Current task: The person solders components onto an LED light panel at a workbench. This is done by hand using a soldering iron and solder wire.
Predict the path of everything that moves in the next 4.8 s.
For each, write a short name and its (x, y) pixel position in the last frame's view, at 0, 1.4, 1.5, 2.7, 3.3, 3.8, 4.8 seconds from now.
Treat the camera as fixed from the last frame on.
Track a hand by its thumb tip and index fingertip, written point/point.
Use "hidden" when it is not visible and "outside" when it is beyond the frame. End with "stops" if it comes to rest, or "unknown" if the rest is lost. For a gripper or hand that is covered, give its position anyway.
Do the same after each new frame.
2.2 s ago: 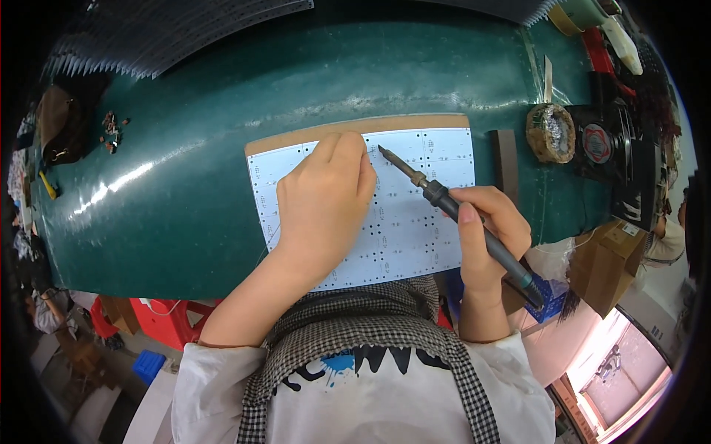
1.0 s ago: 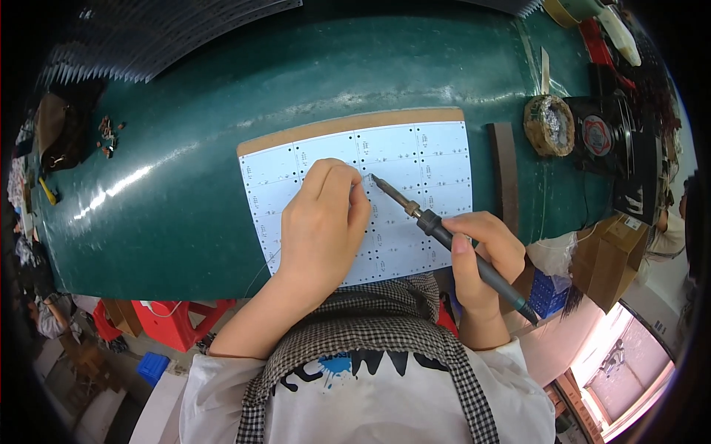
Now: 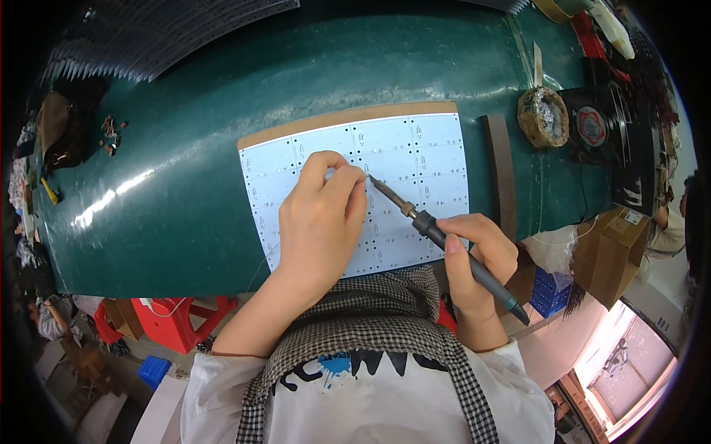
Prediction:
soldering iron: (437, 233) (440, 279) (440, 279) (440, 304) (437, 305) (554, 199) (383, 194)
thin solder wire: (367, 176) (372, 224) (372, 225) (373, 248) (376, 251) (290, 247) (304, 149)
left hand: (355, 188)/(353, 181) (364, 237)/(362, 228) (363, 237)/(362, 228) (361, 257)/(363, 251) (364, 260)/(365, 254) (281, 249)/(272, 248) (295, 159)/(290, 154)
right hand: (448, 237)/(446, 221) (446, 281)/(446, 268) (445, 282)/(446, 269) (444, 306)/(445, 294) (442, 308)/(443, 297) (545, 193)/(566, 185) (391, 195)/(387, 179)

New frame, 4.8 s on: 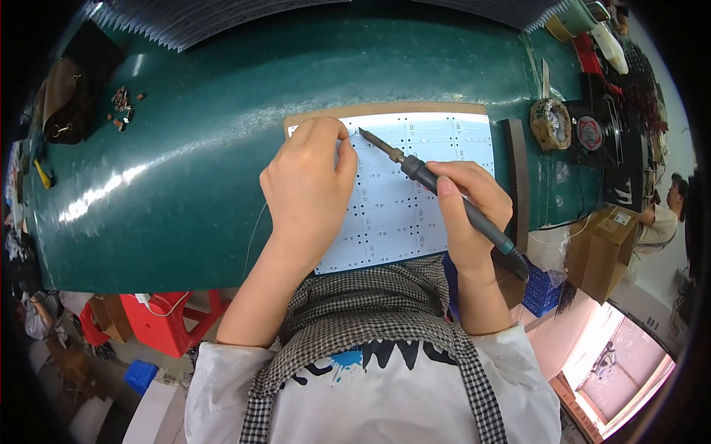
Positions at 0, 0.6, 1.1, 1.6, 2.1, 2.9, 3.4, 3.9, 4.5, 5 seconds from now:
soldering iron: (430, 180) (426, 191) (430, 215) (430, 227) (431, 245) (434, 269) (430, 274) (433, 293) (430, 300) (442, 299)
thin solder wire: (351, 134) (356, 136) (355, 164) (361, 170) (358, 191) (361, 219) (363, 220) (362, 246) (368, 247) (365, 258)
left hand: (341, 143)/(337, 137) (346, 146)/(343, 139) (344, 177)/(343, 169) (349, 184)/(345, 179) (346, 205)/(346, 196) (351, 231)/(351, 223) (352, 231)/(353, 224) (351, 258)/(350, 253) (356, 256)/(356, 252) (354, 265)/(353, 260)
right hand: (437, 181)/(434, 166) (435, 194)/(434, 177) (439, 219)/(437, 199) (438, 232)/(437, 212) (437, 250)/(437, 232) (441, 274)/(441, 258) (435, 280)/(435, 264) (438, 298)/(438, 283) (435, 304)/(435, 290) (451, 307)/(451, 290)

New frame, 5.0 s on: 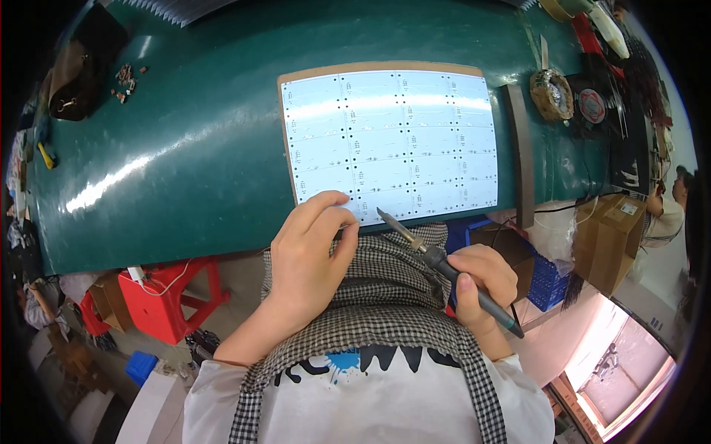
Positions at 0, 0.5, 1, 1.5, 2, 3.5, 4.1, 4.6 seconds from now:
soldering iron: (444, 266) (456, 255) (580, 167) (463, 250) (448, 253) (457, 240) (463, 228) (460, 226)
thin solder wire: (360, 221) (359, 220) (358, 218) (357, 216) (360, 210) (329, 205) (330, 205) hidden
left hand: (349, 229)/(346, 222) (348, 228)/(347, 221) (321, 231)/(319, 226) (347, 228)/(347, 219) (349, 221)/(347, 214) (316, 215)/(313, 209) (317, 216)/(313, 211) unknown
right hand: (454, 275)/(454, 257) (472, 268)/(469, 249) (565, 167)/(581, 155) (476, 264)/(477, 243) (464, 256)/(458, 240) (498, 241)/(464, 225) (485, 213)/(466, 214) (479, 208)/(463, 209)

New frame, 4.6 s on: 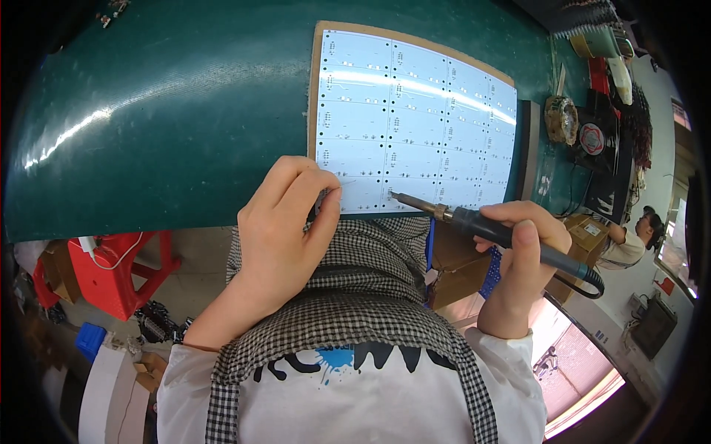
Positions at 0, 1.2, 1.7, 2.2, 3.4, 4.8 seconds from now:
soldering iron: (489, 229) (511, 225) (457, 145) (426, 113) (419, 119) (424, 159)
thin solder wire: hidden (342, 186) (290, 42) (326, 48) (322, 55) (328, 92)
right hand: (522, 219)/(485, 211) (544, 250)/(519, 213) (475, 169)/(469, 142) (438, 111)/(431, 95) (424, 121)/(421, 103) (434, 166)/(434, 144)

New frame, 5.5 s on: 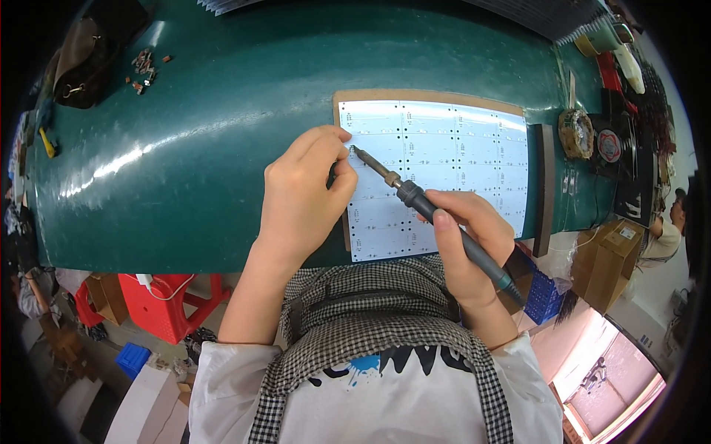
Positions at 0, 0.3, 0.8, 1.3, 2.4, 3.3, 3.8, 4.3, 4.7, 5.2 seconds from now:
soldering iron: (428, 209) (427, 219) (433, 237) (427, 247) (472, 271) (420, 277) (430, 293) (422, 299) (417, 301) (524, 274)
thin solder wire: (350, 151) (351, 159) (355, 184) (354, 184) (357, 214) (356, 212) (359, 239) (356, 238) (356, 237) (297, 238)
left hand: (340, 162)/(336, 158) (339, 170)/(337, 162) (342, 196)/(341, 188) (341, 196)/(340, 189) (346, 223)/(343, 218) (346, 219)/(340, 220) (344, 245)/(344, 244) (344, 246)/(341, 245) (347, 246)/(346, 244) (309, 229)/(305, 220)
right hand: (432, 216)/(430, 194) (432, 226)/(432, 205) (439, 244)/(440, 224) (431, 253)/(431, 231) (492, 286)/(495, 260) (424, 286)/(426, 267) (436, 304)/(439, 285) (427, 309)/(429, 292) (418, 313)/(422, 295) (507, 280)/(509, 257)

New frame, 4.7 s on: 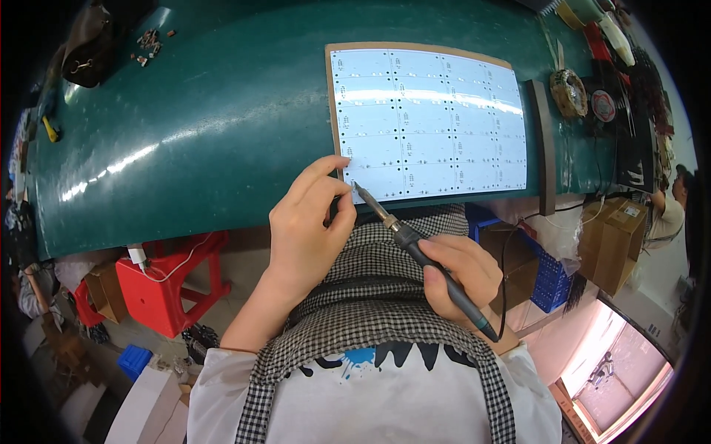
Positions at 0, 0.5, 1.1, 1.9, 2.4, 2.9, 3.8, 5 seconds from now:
soldering iron: (420, 251) (534, 221) (547, 168) (575, 172) (585, 194) (564, 183) (524, 147) (522, 167)
thin solder wire: (351, 186) (289, 187) hidden hidden hidden hidden hidden hidden
white LED circuit panel: (439, 121) (439, 121) (446, 124) (433, 197) (424, 214) (428, 194) (113, 181) (85, 160)
left hand: (342, 197)/(340, 192) (302, 179)/(298, 167) (330, 157)/(322, 131) (283, 183)/(265, 180) (278, 183)/(257, 184) (269, 175)/(256, 173) (110, 243)/(105, 231) (122, 176)/(134, 164)
right hand: (423, 266)/(426, 242) (516, 228)/(515, 204) (529, 158)/(538, 147) (536, 214)/(565, 181) (527, 217)/(573, 214) (518, 196)/(553, 183) (501, 157)/(510, 131) (477, 178)/(506, 155)

